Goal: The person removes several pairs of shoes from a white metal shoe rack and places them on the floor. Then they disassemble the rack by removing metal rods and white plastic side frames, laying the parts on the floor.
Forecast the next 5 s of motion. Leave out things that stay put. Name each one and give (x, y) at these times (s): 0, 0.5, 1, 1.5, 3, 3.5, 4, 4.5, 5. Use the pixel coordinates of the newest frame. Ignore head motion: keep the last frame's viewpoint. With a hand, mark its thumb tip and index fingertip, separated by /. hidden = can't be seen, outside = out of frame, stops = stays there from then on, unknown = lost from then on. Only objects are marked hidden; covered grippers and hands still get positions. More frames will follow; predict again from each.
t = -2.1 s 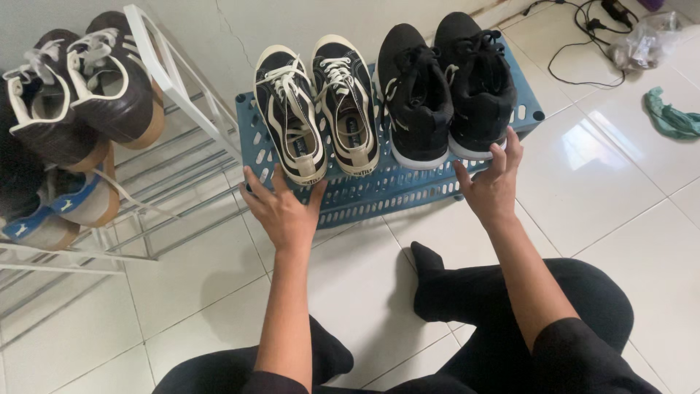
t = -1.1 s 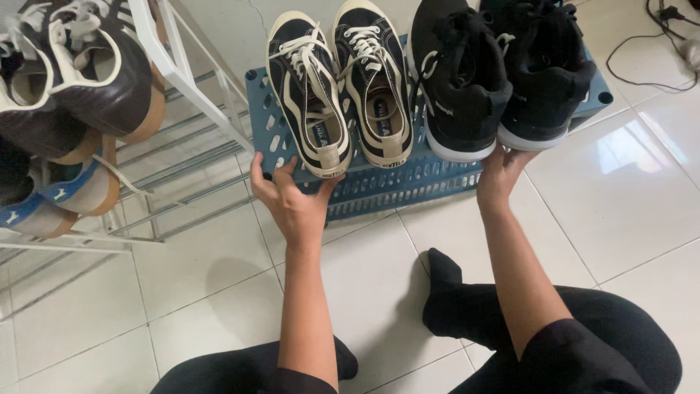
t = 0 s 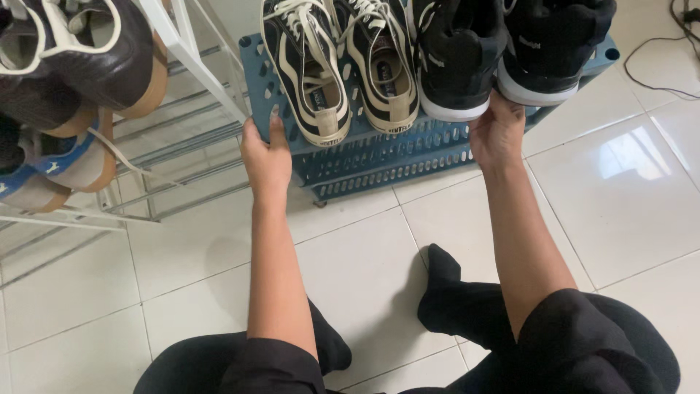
blue plastic shoe rack: (421, 126) (411, 120) (404, 114) (396, 105) (400, 117) stops
left hand: (275, 118)/(273, 116) (266, 104)/(262, 105) (328, 146)/(282, 107) (327, 136)/(283, 88) (295, 339)/(300, 306) (306, 392)/(308, 381) (226, 341)/(210, 306) (161, 316)/(149, 290) (176, 243)/(159, 220)
right hand: (490, 86)/(488, 76) (479, 71)/(484, 54) (446, 112)/(479, 93) (460, 105)/(470, 64) (344, 280)/(329, 244) (324, 351)/(310, 311) (301, 288)/(288, 249) (291, 238)/(279, 210) (254, 197)/(241, 157)

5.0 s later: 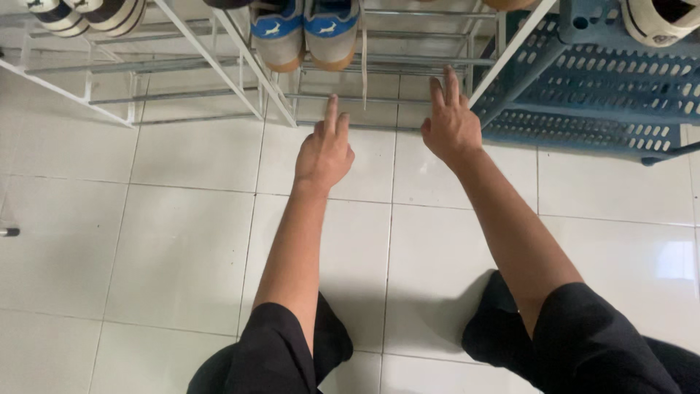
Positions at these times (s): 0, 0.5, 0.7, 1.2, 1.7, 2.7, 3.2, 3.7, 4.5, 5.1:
white shoe rack with metal rods: (388, 60) (388, 60) (384, 57) (387, 73) (394, 104) (405, 122) stops
brown sneaker with white stripes: (430, 30) (430, 30) (430, 30) (430, 30) (430, 30) (430, 30) (425, 40) (418, 57) (596, 117) (581, 196)
brown sneaker with white stripes: (517, 35) (517, 35) (517, 35) (517, 35) (517, 35) (517, 35) (503, 49) (498, 54) outside (640, 217)
left hand: (341, 143)/(338, 113) (371, 119)/(372, 67) (374, 113)/(374, 72) (374, 121)/(377, 92) (387, 165)/(385, 133) (413, 221)/(410, 190) (497, 153)/(481, 88) (505, 164)/(475, 120) outside (599, 275)/(597, 235)
right hand: (431, 124)/(439, 78) (427, 93)/(427, 67) (433, 94)/(428, 75) (432, 107)/(432, 97) (439, 146)/(436, 134) (463, 184)/(469, 163) (528, 153)/(602, 91) (532, 154)/(589, 111) outside (630, 274)/(675, 267)

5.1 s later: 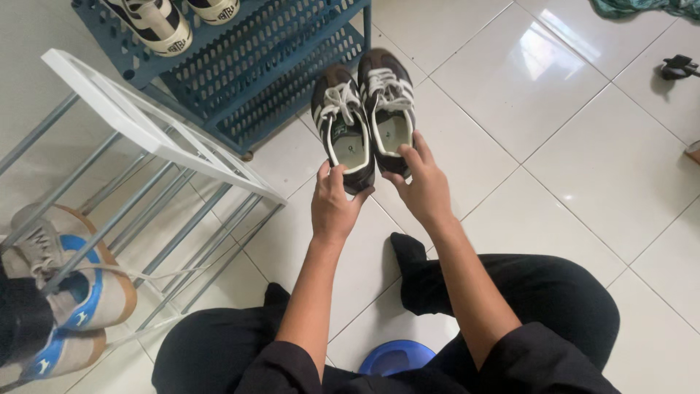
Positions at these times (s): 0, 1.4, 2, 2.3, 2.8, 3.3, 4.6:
brown sneaker with white stripes: (342, 126) (357, 132) stops
brown sneaker with white stripes: (388, 109) (398, 120) (389, 126) stops
black leather dress shoe: outside outside outside outside outside outside (428, 100)
black leather dress shoe: outside outside outside outside (9, 202) outside (479, 99)
left hand: (372, 191)/(343, 166) (356, 217)/(337, 193) (228, 329)/(199, 331) outside (25, 373)/outside (13, 383)/outside (441, 173)/(424, 148)
right hand: (384, 175)/(401, 149) (380, 169)/(394, 143) (203, 246)/(188, 226) (36, 374)/outside (41, 337)/outside (35, 337)/outside (450, 165)/(478, 155)

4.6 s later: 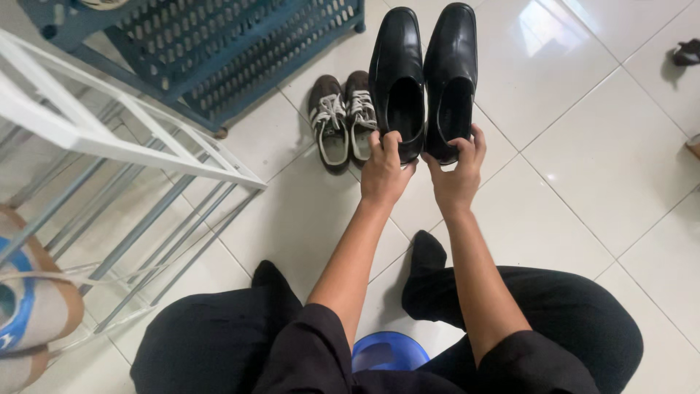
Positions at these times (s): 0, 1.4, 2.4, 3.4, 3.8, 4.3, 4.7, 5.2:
black leather dress shoe: (398, 85) (392, 106) stops
black leather dress shoe: (451, 82) (440, 115) (430, 107) stops
gray and blue sneaker: (20, 367) (20, 367) (20, 367) outside outside (86, 286) (102, 287) (219, 246)
gray and blue sneaker: (27, 290) (27, 290) (27, 290) outside outside (111, 267) (123, 267) (252, 229)
left hand: (415, 162)/(396, 137) (368, 200)/(362, 175) (35, 389)/outside outside (94, 376)/(41, 392) (188, 321)/(148, 316) (201, 324)/(159, 319) (287, 301)/(251, 284)
right hand: (424, 154)/(452, 143) (406, 166)/(431, 139) (66, 346)/(6, 325) (48, 365)/(26, 337) (106, 343)/(82, 317) (207, 292)/(187, 259) (232, 295)/(211, 263) (312, 276)/(308, 245)

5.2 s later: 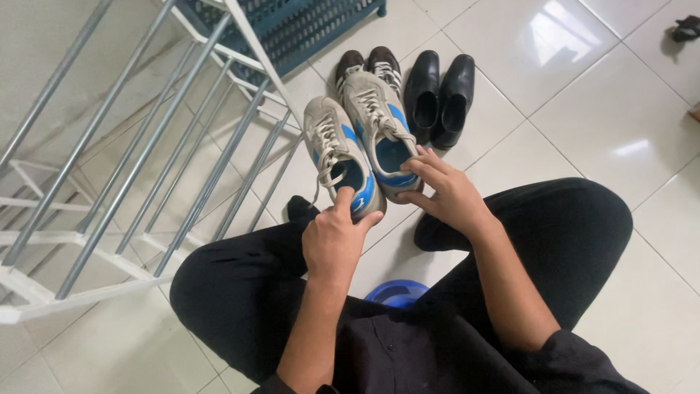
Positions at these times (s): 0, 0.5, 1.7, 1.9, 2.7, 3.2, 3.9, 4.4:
white shoe rack with metal rods: (142, 164) (142, 164) (142, 164) (142, 164) (142, 164) (142, 164) (179, 127) (215, 125)
gray and blue sneaker: (340, 156) (494, 89) (521, 129) (514, 123) (514, 123) (514, 123) hidden hidden
gray and blue sneaker: (383, 134) (547, 90) (551, 143) (553, 144) (545, 134) hidden hidden hidden
gray metal rod: (144, 156) (144, 156) (144, 156) (144, 156) (144, 156) (144, 156) (203, 134) (246, 132)
left hand: (381, 214)/(351, 200) (493, 158)/(481, 131) (493, 180)/(486, 160) (486, 178)/(479, 159) (319, 147)/(300, 129) (125, 336)/(86, 356) (8, 329)/(10, 322) (11, 291)/(37, 282)
right hand: (401, 198)/(404, 169) (514, 160)/(532, 137) (502, 184)/(514, 180) (506, 181)/(519, 177) (417, 86)/(424, 66) (152, 182)/(116, 150) (117, 246)/(113, 232) (79, 273)/(73, 259)

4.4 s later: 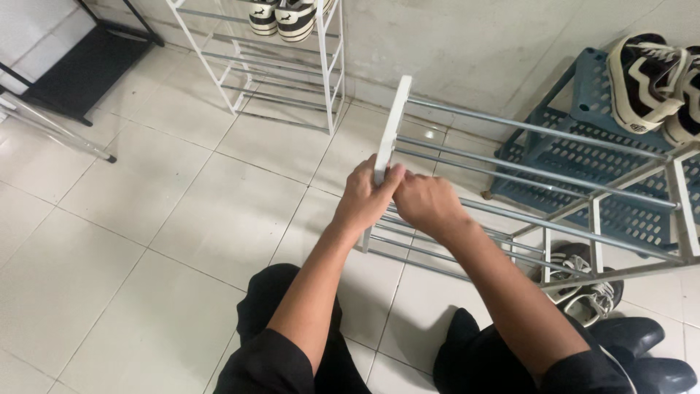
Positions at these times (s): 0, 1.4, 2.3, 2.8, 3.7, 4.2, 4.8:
white shoe rack with metal rods: (514, 197) (500, 184) (500, 187) (501, 187) (493, 186) (493, 185) (451, 182)
gray metal rod: (530, 221) (519, 208) (523, 213) (519, 207) (512, 210) (515, 207) (461, 186)
left hand: (401, 167)/(392, 171) (398, 161)/(380, 160) (381, 155)/(375, 155) (388, 150)/(381, 148) (378, 153)/(390, 170) (382, 149)/(387, 163) (313, 114)/(317, 118)
right hand: (402, 189)/(401, 178) (395, 185)/(389, 177) (387, 182)/(390, 172) (384, 177)/(397, 181) (376, 182)/(388, 172) (395, 194)/(418, 183) (611, 214)/(644, 199)

